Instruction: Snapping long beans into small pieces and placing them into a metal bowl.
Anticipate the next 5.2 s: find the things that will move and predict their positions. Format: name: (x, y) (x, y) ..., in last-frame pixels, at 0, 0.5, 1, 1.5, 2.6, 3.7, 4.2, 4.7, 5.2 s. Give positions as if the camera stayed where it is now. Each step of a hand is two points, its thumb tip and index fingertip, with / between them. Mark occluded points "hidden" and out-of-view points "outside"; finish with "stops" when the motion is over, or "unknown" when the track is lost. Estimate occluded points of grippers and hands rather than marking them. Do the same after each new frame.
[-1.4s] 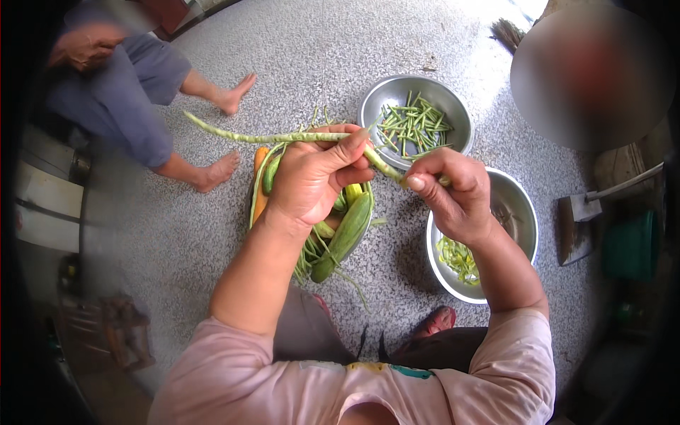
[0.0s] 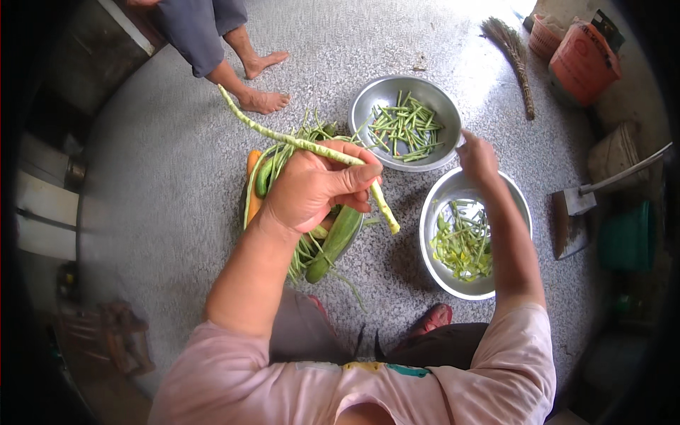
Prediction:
pale green long bean: (310, 147) (306, 144) (305, 145) (269, 186) (356, 156) (385, 157) (378, 163) (358, 158) (317, 161)
bunch of short bean pieces: hidden (429, 178) (409, 177) (416, 175) (443, 223) hidden (442, 183) (426, 203) (433, 218)
left hand: (371, 169)/(376, 167) (367, 162)/(369, 160) (379, 175)/(374, 161) (368, 167)/(368, 155) (400, 206)/(402, 189) (396, 279)/(404, 152) (405, 269)/(393, 141) (390, 212)/(384, 165) (291, 146)/(322, 132)
right hand: (458, 149)/(463, 137) (410, 184)/(411, 193) (396, 182)/(382, 192) (401, 153)/(390, 158) (422, 215)/(416, 208) (473, 228)/(473, 223) (413, 199)/(404, 191) (400, 225)/(388, 219) (411, 264)/(409, 246)

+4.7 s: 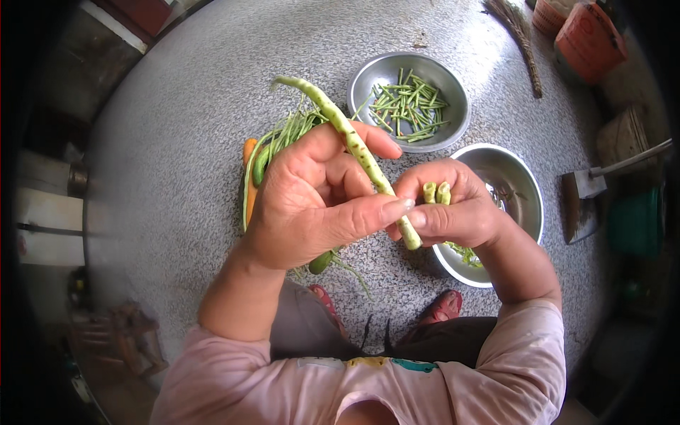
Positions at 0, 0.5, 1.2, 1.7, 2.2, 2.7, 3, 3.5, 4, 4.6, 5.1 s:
pale green long bean: (354, 142) (301, 150) (288, 145) (298, 163) (320, 196) (316, 203) (315, 197) (303, 156) (303, 116) (277, 146) (311, 112)
bunch of short bean pieces: (437, 193) (445, 212) (450, 223) (444, 222) (454, 230) (452, 236) (455, 229) (445, 206) (441, 233) (448, 197) (443, 252)
left hand: (394, 207)/(386, 149) (264, 135)/(304, 114) (299, 169)/(325, 131) (334, 189)/(354, 161) (337, 227)/(360, 189) (310, 240)/(337, 194) (314, 229)/(330, 182) (316, 183)/(329, 144) (310, 121)/(329, 108) (358, 165)/(363, 136) (295, 117)/(318, 110)
right hand: (407, 220)/(393, 212) (420, 267)/(418, 244) (454, 303)/(428, 263) (435, 291)/(410, 261) (433, 302)/(423, 272) (435, 307)/(427, 280) (437, 276)/(417, 276) (413, 257)/(411, 241) (408, 219)/(409, 196) (400, 219)/(403, 197) (401, 224)/(406, 214)

